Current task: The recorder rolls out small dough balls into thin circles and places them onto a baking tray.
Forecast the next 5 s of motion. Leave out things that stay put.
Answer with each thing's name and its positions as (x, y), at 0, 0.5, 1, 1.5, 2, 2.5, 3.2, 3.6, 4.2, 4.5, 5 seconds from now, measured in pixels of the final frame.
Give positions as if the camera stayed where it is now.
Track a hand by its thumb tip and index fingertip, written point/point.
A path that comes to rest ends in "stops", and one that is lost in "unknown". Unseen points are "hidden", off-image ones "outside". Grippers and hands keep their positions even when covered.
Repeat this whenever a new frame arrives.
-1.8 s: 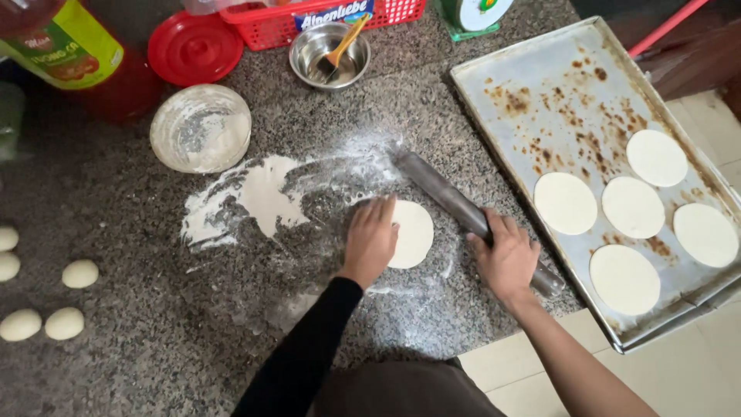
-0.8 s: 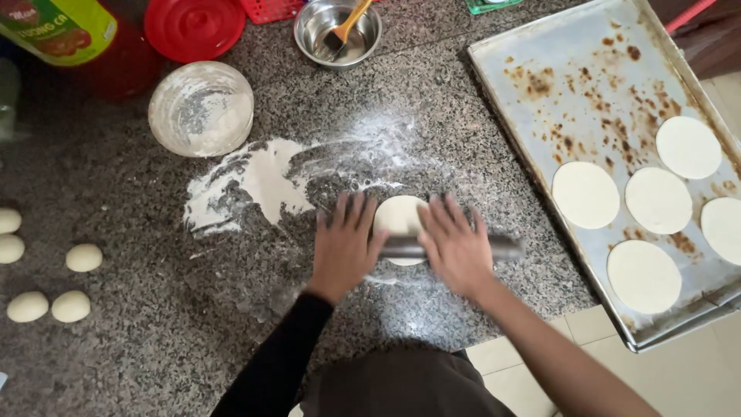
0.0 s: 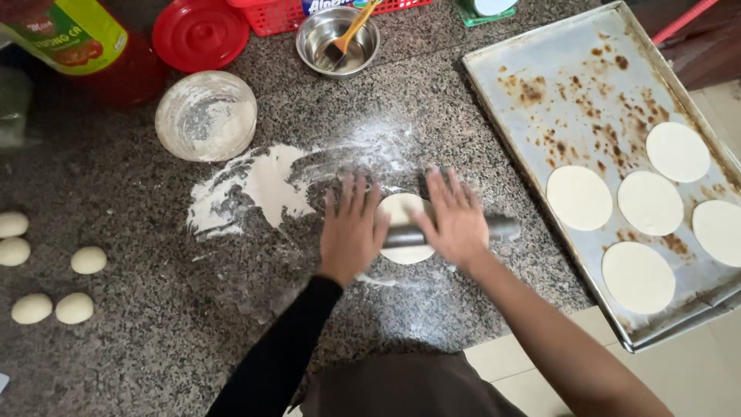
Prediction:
dark rolling pin: (419, 234) (474, 233) (503, 221) (422, 266) (424, 254) (423, 250) (491, 227) (474, 208) (415, 227) (421, 248) (421, 247)
flat dough circle: (405, 227) (408, 235) (432, 239) (405, 229) (405, 229) (405, 229) (410, 241) (413, 233) (402, 228) stops
left hand: (387, 213)/(372, 183) (394, 232)/(383, 199) (425, 235)/(422, 235) (382, 268)/(371, 237) (387, 249)/(381, 217) (393, 250)/(382, 218) (413, 217)/(400, 203) (392, 239)/(384, 229) (378, 191)/(355, 160) (379, 248)/(375, 218) (382, 244)/(372, 213)
right hand: (413, 208)/(431, 169) (469, 249)/(478, 218) (488, 233)/(511, 204) (420, 278)/(417, 247) (420, 251)/(427, 211) (411, 252)/(422, 205) (481, 240)/(499, 209) (467, 223)/(484, 192) (411, 191)/(422, 159) (425, 236)/(429, 204) (414, 243)/(425, 202)

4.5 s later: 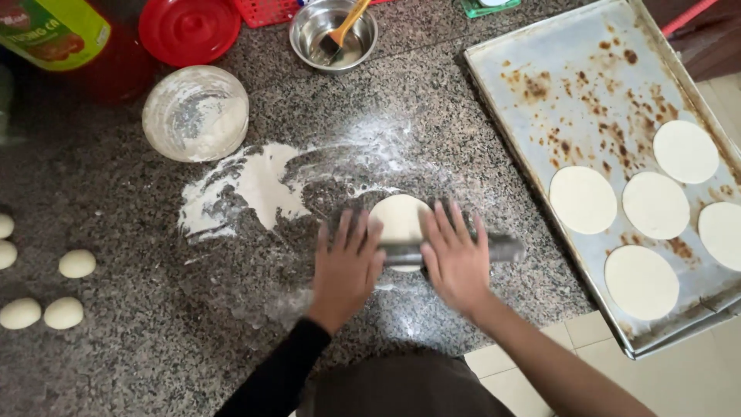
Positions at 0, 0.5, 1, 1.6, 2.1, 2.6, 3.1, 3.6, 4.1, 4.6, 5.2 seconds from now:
dark rolling pin: (421, 253) (421, 250) (480, 223) (470, 208) (421, 248) (428, 268) (490, 227) (484, 212) (422, 252) (423, 268) (486, 225)
left hand: (379, 253)/(374, 222) (381, 248)/(371, 216) (396, 231)/(382, 201) (380, 243)/(369, 228) (385, 228)/(368, 195) (383, 292)/(383, 258) (411, 220)/(397, 189) (390, 239)/(380, 227) (387, 236)/(369, 204) (379, 295)/(384, 262) (404, 225)/(394, 228)
right hand: (425, 240)/(429, 207) (414, 248)/(425, 205) (469, 240)/(485, 212) (459, 227)/(474, 196) (422, 238)/(420, 203) (425, 283)/(424, 243) (483, 249)/(502, 216) (474, 231)/(490, 198) (418, 242)/(418, 208) (421, 282)/(419, 240) (479, 246)/(496, 214)

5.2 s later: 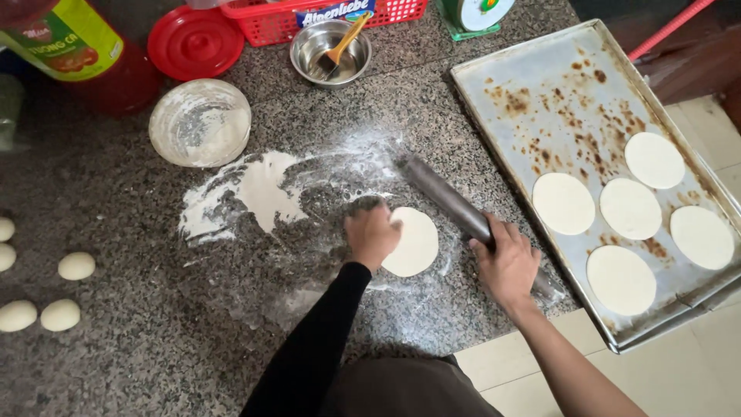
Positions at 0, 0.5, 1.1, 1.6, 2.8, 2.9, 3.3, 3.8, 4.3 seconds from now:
dark rolling pin: (478, 226) (433, 236) (405, 231) (403, 230) (330, 213) (329, 212) (320, 208) stops
flat dough circle: (405, 241) (389, 229) (389, 229) (389, 229) (385, 227) (387, 226) (388, 235) (456, 234) (542, 207)
left hand: (400, 224)/(391, 228) (355, 249)/(349, 219) (369, 196)/(349, 165) (368, 207)/(352, 176) (318, 250)/(312, 220) (315, 248)/(308, 217) (378, 224)/(368, 190) (455, 218)/(455, 212) (540, 179)/(530, 182)
right hand: (472, 243)/(488, 212) (429, 248)/(433, 219) (405, 198)/(414, 168) (404, 199)/(411, 173) (408, 218)/(412, 198) (403, 218)/(408, 195) (410, 227)/(406, 225) (471, 212)/(444, 205) (576, 181)/(542, 179)

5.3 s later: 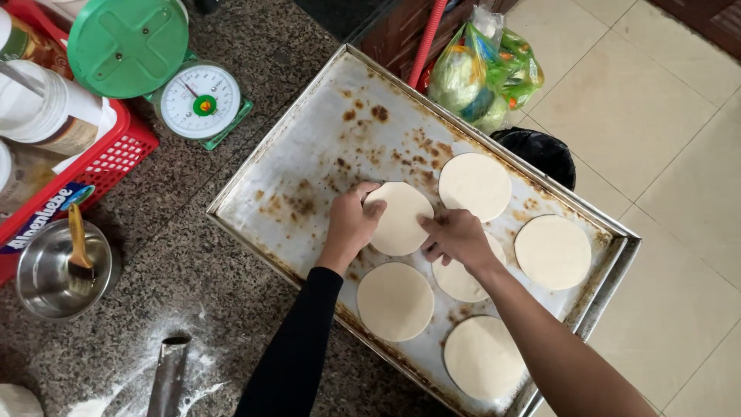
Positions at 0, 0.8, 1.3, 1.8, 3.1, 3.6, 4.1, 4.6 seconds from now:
dark rolling pin: (163, 400) (163, 400) (163, 400) (163, 400) (157, 413) (212, 348) (212, 348) (192, 368)
left hand: (384, 204)/(376, 188) (399, 292)/(387, 250) (377, 308)/(361, 267) (389, 285)/(371, 246) outside outside outside outside
right hand: (419, 218)/(423, 233) (421, 272)/(420, 233) (427, 286)/(424, 249) (460, 274)/(461, 240) (174, 414)/(180, 397) outside outside outside

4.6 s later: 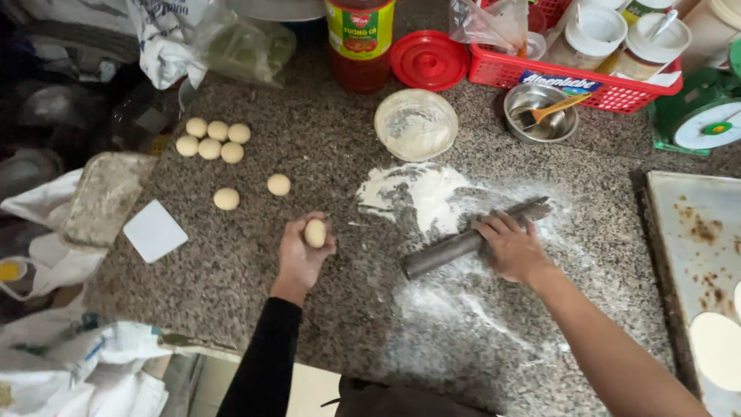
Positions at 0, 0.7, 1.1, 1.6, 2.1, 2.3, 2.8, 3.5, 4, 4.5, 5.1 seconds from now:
dark rolling pin: (476, 239) (537, 255) (559, 271) (560, 274) (559, 270) (560, 270) (560, 273) (560, 273) (559, 272) (561, 275) (561, 279)
small dough ball: (315, 233) (444, 253) (444, 235) (461, 252) (478, 268) (493, 280) (511, 275) (503, 280) (502, 274) (527, 289) (518, 284)
left hand: (304, 225)/(318, 217) (451, 242)/(447, 243) (457, 234)/(454, 230) (530, 251)/(521, 241) (480, 253)/(489, 258) (493, 250)/(505, 262) (507, 244)/(522, 261) (507, 244)/(512, 262) (504, 242)/(513, 257) (540, 298)/(540, 261) (518, 222)/(499, 201)
right hand: (493, 264)/(475, 223) (564, 282)/(571, 265) (580, 281)/(602, 272) (589, 281)/(612, 275) (589, 284)/(612, 275) (589, 283)/(612, 277) (591, 286)/(614, 279) (593, 286)/(613, 279) (592, 286)/(614, 280) (594, 283)/(616, 275) (591, 279)/(612, 268)

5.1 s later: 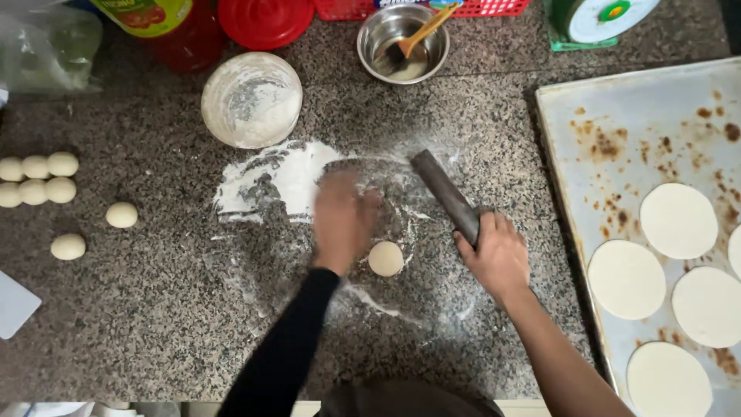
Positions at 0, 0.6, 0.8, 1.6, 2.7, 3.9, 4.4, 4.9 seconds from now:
dark rolling pin: (464, 219) (468, 221) (469, 225) (467, 224) (418, 274) (465, 239) (464, 239) (429, 273)
small dough ball: (386, 258) (396, 262) (400, 263) hidden (399, 262) (403, 267) (403, 264) (405, 259)
left hand: (372, 191)/(354, 168) (433, 233)/(420, 196) (407, 229)/(398, 203) (438, 237)/(419, 203) (389, 267)/(379, 240) (399, 256)/(394, 232) (425, 295)/(406, 250) (389, 265)/(379, 234)
right hand: (458, 235)/(481, 216) (460, 237)/(484, 221) (460, 237)/(484, 221) (459, 238)/(483, 223) (406, 280)/(417, 241) (454, 251)/(465, 218) (454, 252)/(465, 218) (420, 276)/(427, 240)

